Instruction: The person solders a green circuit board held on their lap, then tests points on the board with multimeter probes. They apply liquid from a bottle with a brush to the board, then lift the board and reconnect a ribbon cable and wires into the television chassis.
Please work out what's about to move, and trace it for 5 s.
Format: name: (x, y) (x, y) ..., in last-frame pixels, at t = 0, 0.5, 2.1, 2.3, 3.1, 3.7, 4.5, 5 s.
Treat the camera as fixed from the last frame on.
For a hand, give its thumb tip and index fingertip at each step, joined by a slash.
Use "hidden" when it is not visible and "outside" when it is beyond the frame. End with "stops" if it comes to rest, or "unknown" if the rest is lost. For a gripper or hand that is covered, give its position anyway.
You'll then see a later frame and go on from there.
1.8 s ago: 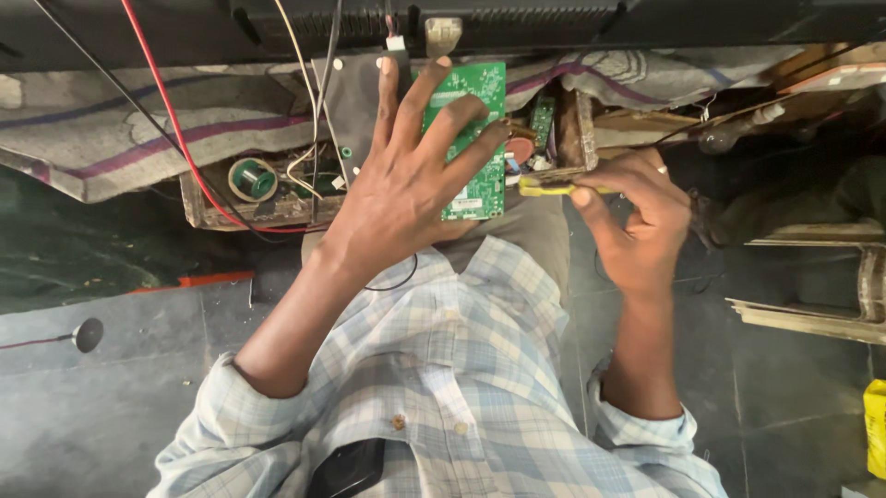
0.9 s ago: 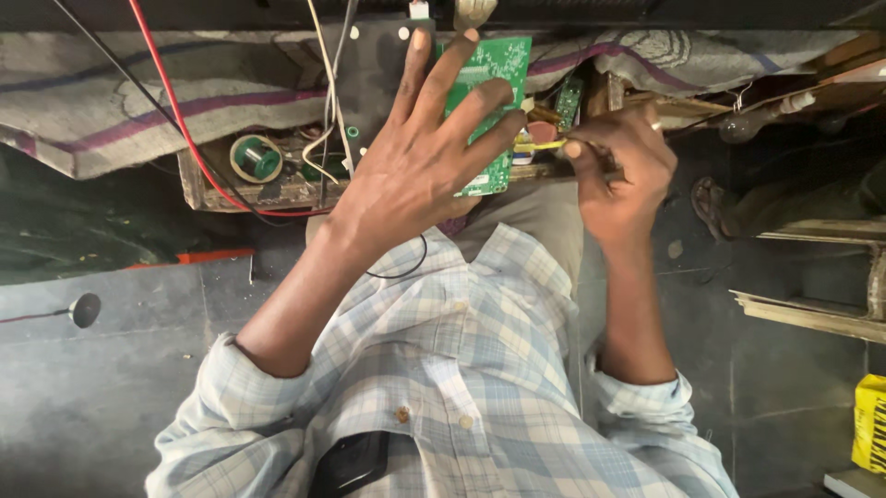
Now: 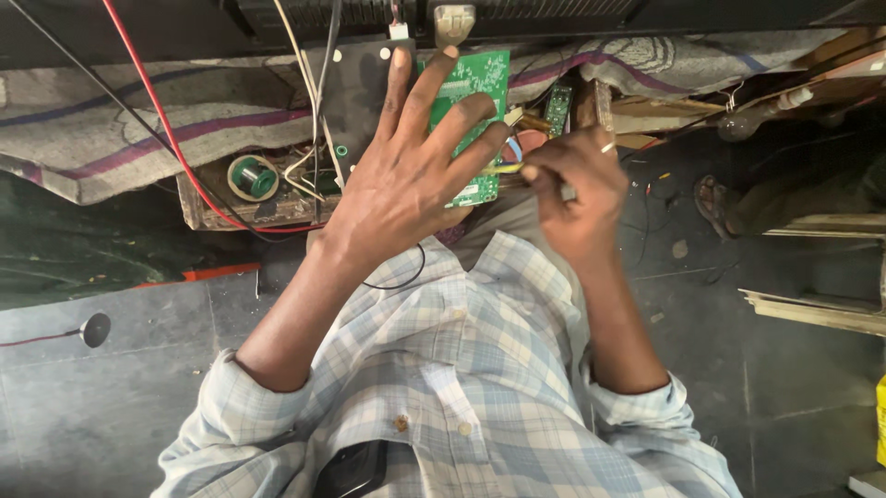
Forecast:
green circuit board with attached cables: (440, 119) (440, 130) outside outside outside outside outside outside
small yellow-handled brush: (509, 169) (578, 141) (538, 154) stops
right hand: (538, 159)/(539, 158) (603, 143)/(615, 141) outside outside outside outside outside outside

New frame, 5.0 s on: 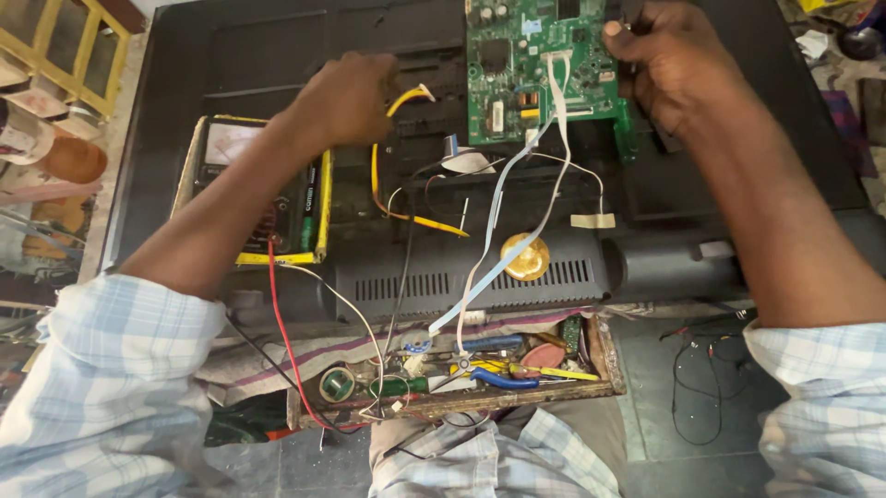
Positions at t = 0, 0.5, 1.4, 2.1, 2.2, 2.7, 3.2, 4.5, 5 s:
green circuit board with attached cables: (543, 66) (544, 74) (535, 41) (549, 77) (550, 78) (544, 84) (542, 97) (544, 72) (540, 78)
yellow wire with white connector: (375, 177) (376, 193) stops
left hand: (381, 121)/(386, 82) (442, 134)/(443, 117) (468, 12)/(481, 32) (453, 38)/(462, 63) (466, 75)/(455, 73) (481, 107)/(474, 83) (446, 109)/(441, 117) (471, 120)/(458, 114) (465, 119)/(461, 113)
right hand: (606, 30)/(615, 31) (609, 43)/(607, 43) outside (620, 64)/(621, 43) (621, 66)/(620, 42) (618, 76)/(615, 51) (621, 87)/(606, 56) (621, 83)/(609, 45) (619, 80)/(607, 43)

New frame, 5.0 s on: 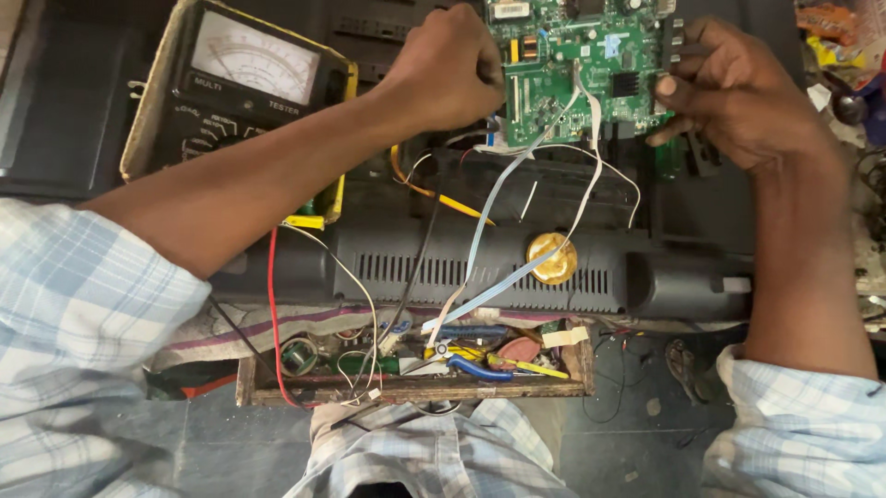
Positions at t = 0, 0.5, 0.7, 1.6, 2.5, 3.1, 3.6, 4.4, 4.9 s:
green circuit board with attached cables: (581, 66) (580, 89) (577, 89) (587, 81) (589, 90) (580, 93) stops
white flat ribbon cable with blue tab: (496, 144) (496, 144) (496, 144) (496, 144) (497, 140) (496, 138) (499, 132) stops
left hand: (490, 90)/(486, 82) (493, 94)/(481, 83) (490, 99)/(478, 88) (508, 97)/(486, 89) (483, 122)/(469, 101) (486, 120)/(474, 88) (491, 119)/(488, 90) (500, 117)/(490, 68) (497, 115)/(493, 81)
right hand: (658, 91)/(656, 48) (656, 88)/(664, 84) (659, 96)/(659, 85) (659, 91)/(649, 52) (662, 94)/(647, 76) (662, 97)/(650, 75) (660, 102)/(646, 73) (648, 117)/(630, 86) (653, 114)/(642, 81)

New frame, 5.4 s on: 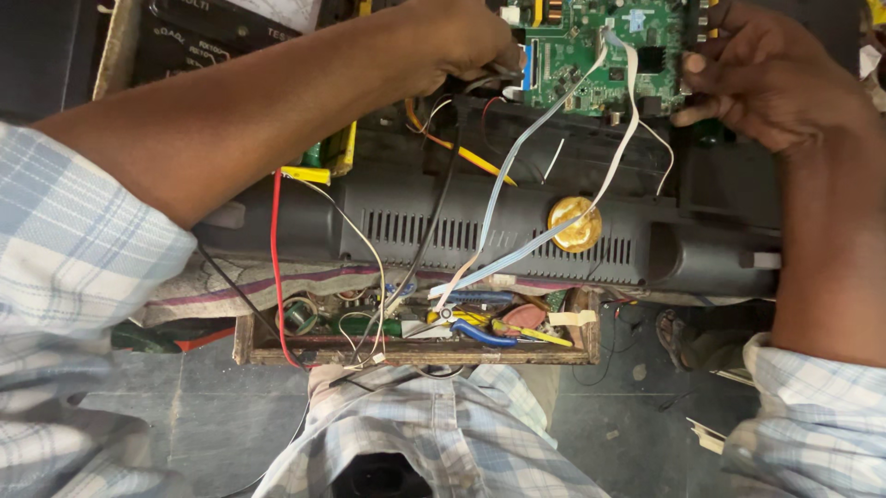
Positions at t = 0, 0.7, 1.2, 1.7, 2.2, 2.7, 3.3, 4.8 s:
left hand: (524, 61)/(512, 73) (521, 60)/(503, 81) (522, 62)/(511, 83) (527, 61)/(516, 80) (525, 64)/(511, 85) (521, 59)/(508, 80) (519, 61)/(505, 79) (517, 72)/(508, 9)
right hand: (687, 68)/(674, 27) (697, 62)/(687, 42) (699, 70)/(687, 40) (696, 68)/(688, 52) (691, 67)/(684, 59) (688, 66)/(671, 45) (691, 62)/(683, 53) (689, 73)/(680, 20)

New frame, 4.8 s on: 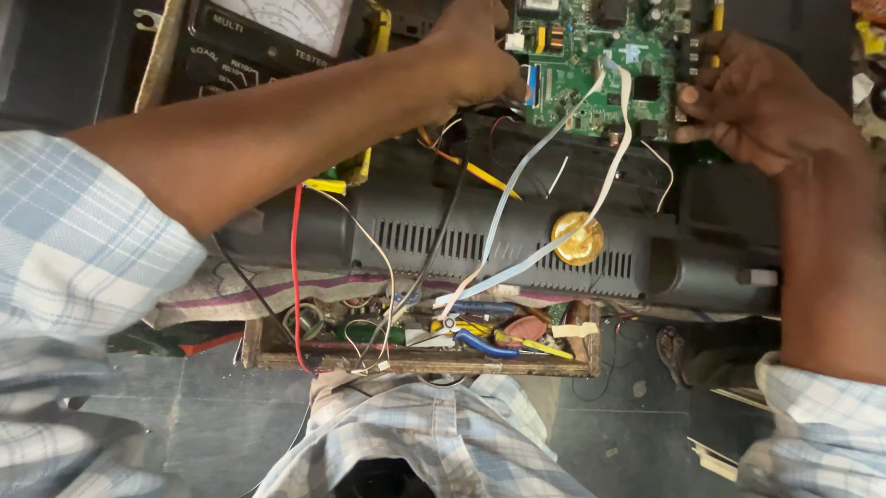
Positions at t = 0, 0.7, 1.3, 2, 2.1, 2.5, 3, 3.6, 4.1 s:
green circuit board with attached cables: (606, 66) (601, 61) (604, 65) (608, 77) (610, 77) (610, 82) stops
left hand: (524, 95)/(516, 37) (515, 101)/(509, 19) (517, 108)/(519, 25) (516, 116)/(514, 90) (517, 113)/(514, 82) (515, 116)/(513, 103) (520, 115)/(514, 112) (520, 119)/(515, 108) (518, 119)/(508, 118)
right hand: (688, 100)/(680, 50) (683, 96)/(668, 41) (683, 99)/(671, 44) (692, 95)/(682, 79) (697, 96)/(683, 71) (703, 100)/(698, 43) (697, 99)/(687, 49) (703, 98)/(694, 74) (696, 97)/(682, 75)

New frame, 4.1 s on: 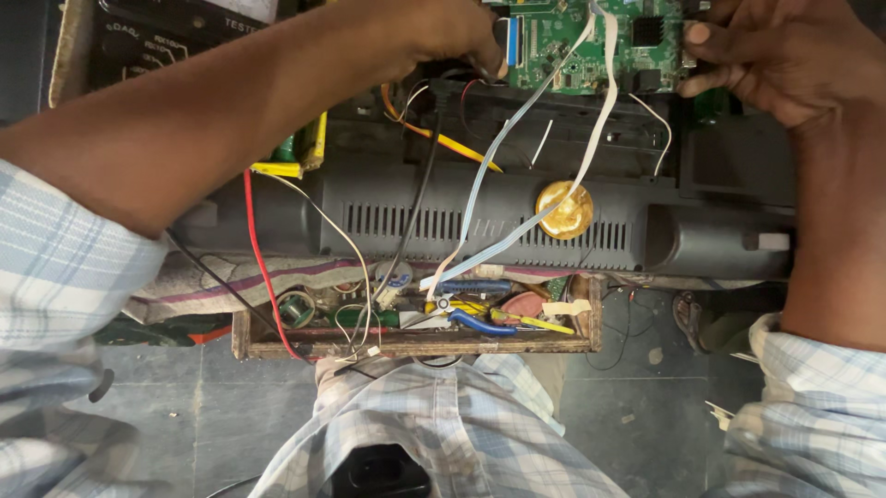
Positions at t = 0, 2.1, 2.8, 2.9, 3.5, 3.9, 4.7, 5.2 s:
green circuit board with attached cables: (598, 25) (597, 41) (597, 41) (597, 41) (597, 41) (597, 41) (597, 67) (615, 82)
white flat ribbon cable with blue tab: (509, 43) (514, 18) stops
left hand: (501, 71)/(491, 70) (347, 376)/(343, 381) (343, 406)/(345, 412) (342, 408)/(344, 413) (416, 253)/(402, 217) (493, 11)/outside (497, 57)/(483, 47) (508, 58)/(496, 45)

